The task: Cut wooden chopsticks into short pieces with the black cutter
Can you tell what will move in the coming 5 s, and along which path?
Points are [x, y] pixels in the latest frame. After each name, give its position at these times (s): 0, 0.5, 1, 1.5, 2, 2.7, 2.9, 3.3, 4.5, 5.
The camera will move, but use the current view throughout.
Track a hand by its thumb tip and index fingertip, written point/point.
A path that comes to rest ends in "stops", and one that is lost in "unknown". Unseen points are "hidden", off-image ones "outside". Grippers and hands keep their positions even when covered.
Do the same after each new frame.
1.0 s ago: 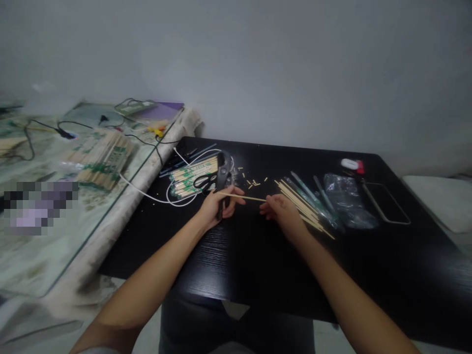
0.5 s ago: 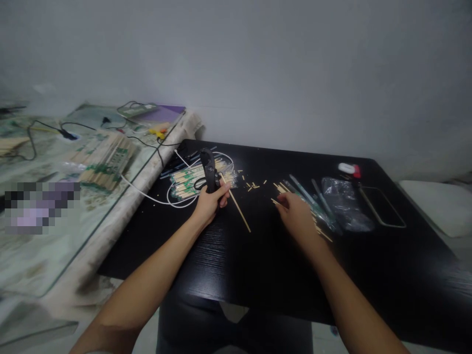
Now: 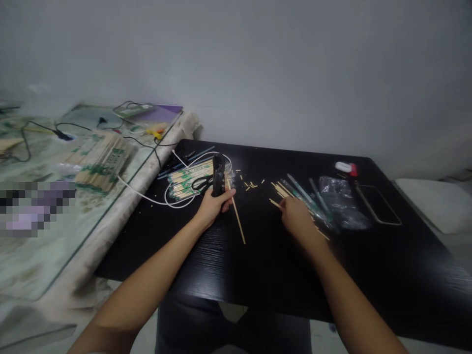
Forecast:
black cutter pliers: [218, 177] [220, 179] [226, 180] [246, 178] [246, 178] [244, 176] [241, 175] [225, 187] stops
single wooden chopstick: [236, 209] [238, 212] [241, 208] [242, 206] stops
single wooden chopstick: [280, 207] [280, 208] [243, 214] [243, 207] stops
left hand: [237, 189]/[230, 195] [239, 191]/[232, 196] [243, 195]/[236, 196] [249, 190]/[245, 193] [250, 190]/[249, 188] [250, 190]/[247, 189] [243, 188]/[244, 187] [213, 199]/[218, 175] [212, 201]/[219, 179] [202, 199]/[213, 186]
right hand: [284, 207]/[280, 206] [284, 204]/[277, 201] [240, 205]/[242, 204] [243, 203]/[240, 204] [242, 205]/[240, 209] [242, 198]/[238, 197] [241, 195]/[237, 197] [240, 195]/[236, 199] stops

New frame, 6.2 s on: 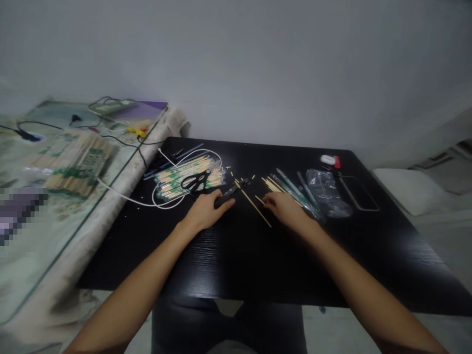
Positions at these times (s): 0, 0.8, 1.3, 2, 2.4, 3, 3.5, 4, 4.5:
black cutter pliers: [227, 194] [224, 191] [225, 190] [224, 191] [223, 195] [217, 190] stops
single wooden chopstick: [254, 205] [246, 194] [245, 195] [252, 203] [254, 213] [267, 203] [273, 206] [275, 204] [283, 217]
left hand: [234, 200]/[223, 205] [229, 195]/[218, 207] [228, 195]/[220, 203] [228, 195]/[216, 210] [231, 200]/[217, 214] [224, 192]/[211, 208] [220, 188]/[208, 203] stops
right hand: [265, 205]/[262, 204] [239, 187]/[235, 189] [237, 187]/[235, 194] [236, 189]/[235, 190] [240, 197]/[235, 184] [245, 190]/[239, 171] [249, 189]/[248, 177] [264, 190]/[265, 192] [272, 205]/[275, 191]

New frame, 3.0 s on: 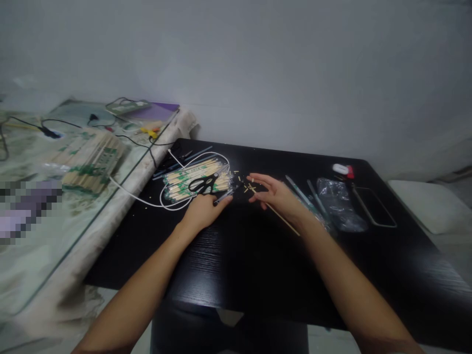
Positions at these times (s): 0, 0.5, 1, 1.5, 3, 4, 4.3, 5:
single wooden chopstick: [276, 211] [280, 215] [283, 212] [290, 226] hidden hidden hidden hidden
bunch of bare wooden chopsticks: [296, 205] [296, 205] [296, 205] [291, 210] [303, 204] [320, 209] [311, 207] [301, 236]
left hand: [231, 197]/[217, 212] [227, 193]/[215, 206] [229, 194]/[217, 208] [230, 194]/[218, 207] [232, 197]/[220, 210] [234, 199]/[220, 212] [234, 200]/[220, 212] [239, 204]/[231, 211]
right hand: [253, 196]/[248, 176] [257, 195]/[256, 183] [272, 197]/[274, 199] [279, 213]/[284, 198] [293, 195]/[290, 196] [296, 180]/[300, 199] [288, 176]/[295, 194] [246, 212]/[267, 224]

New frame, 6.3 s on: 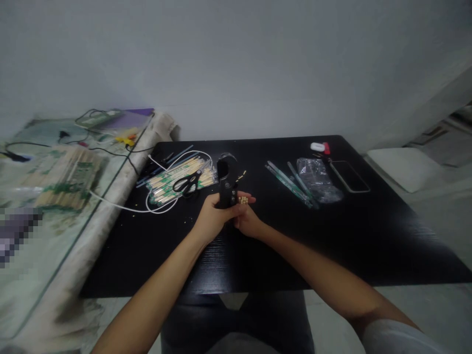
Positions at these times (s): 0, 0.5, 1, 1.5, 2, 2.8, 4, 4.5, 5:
black cutter pliers: [225, 184] [228, 186] [227, 179] [228, 177] [225, 172] [206, 180] [203, 180] [212, 184] [205, 178]
bunch of bare wooden chopsticks: [243, 204] [246, 205] [243, 205] [240, 204] [241, 200] [271, 183] stops
left hand: [248, 207]/[250, 197] [249, 203]/[252, 199] [249, 195]/[249, 199] [249, 196]/[248, 201] [245, 186]/[245, 193] [216, 189]/[216, 193] [212, 189]/[211, 192] [217, 193]/[216, 193] [212, 190]/[210, 192]
right hand: [227, 215]/[235, 227] [225, 216]/[236, 226] [224, 215]/[217, 205] [225, 216]/[221, 215] [228, 202]/[230, 217] [267, 183]/[273, 179] [266, 181]/[266, 176] [261, 188]/[261, 180] [247, 200]/[242, 196]

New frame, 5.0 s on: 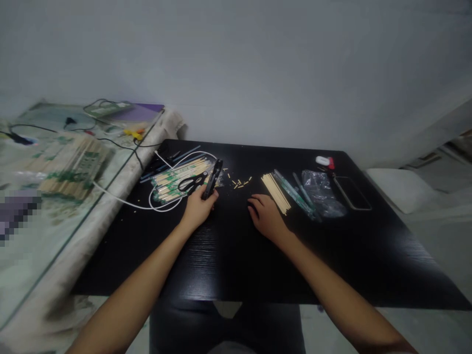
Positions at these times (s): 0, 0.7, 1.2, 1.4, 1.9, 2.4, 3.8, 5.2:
black cutter pliers: [212, 180] [223, 195] [229, 204] [228, 205] [228, 210] stops
black-handled scissors: [194, 183] [194, 183] [194, 183] [194, 183] [197, 181] [195, 180] [251, 198] [233, 193]
plastic-wrapped chopstick pair: hidden hidden hidden hidden hidden hidden [244, 221] [272, 195]
plastic-wrapped chopstick pair: hidden hidden hidden hidden hidden hidden [237, 229] [188, 199]
right hand: [250, 206]/[246, 201] [251, 206]/[246, 202] [251, 207]/[246, 202] [251, 206]/[247, 202] [251, 206]/[246, 202] [251, 207]/[246, 201] [251, 205]/[245, 202] [271, 191]/[261, 191]

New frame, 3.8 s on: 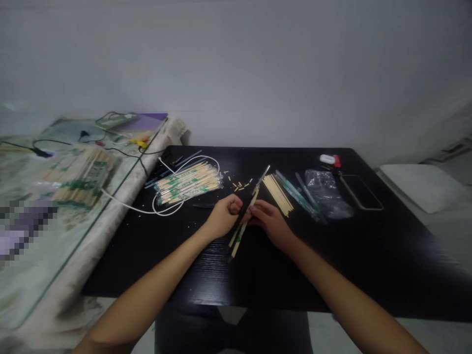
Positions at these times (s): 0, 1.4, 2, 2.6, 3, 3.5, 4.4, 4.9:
black-handled scissors: [249, 201] [232, 195] [231, 198] [205, 179] [198, 185] [193, 189] stops
plastic-wrapped chopstick pair: [244, 224] [272, 197] [272, 199] [264, 200] [254, 209] [249, 217] [246, 219] [246, 220]
plastic-wrapped chopstick pair: [237, 232] [187, 204] stops
left hand: [256, 219]/[242, 210] [226, 211]/[218, 213] [226, 211]/[217, 216] [198, 192]/[195, 188] [203, 188]/[202, 185] [233, 209]/[235, 205] [237, 208]/[232, 205] [237, 208]/[233, 208]
right hand: [250, 207]/[245, 205] [271, 193]/[262, 193] [269, 194]/[260, 194] [263, 198]/[259, 199] [252, 208]/[250, 212] [247, 216]/[244, 220] [244, 219]/[243, 220] [245, 220]/[247, 223]

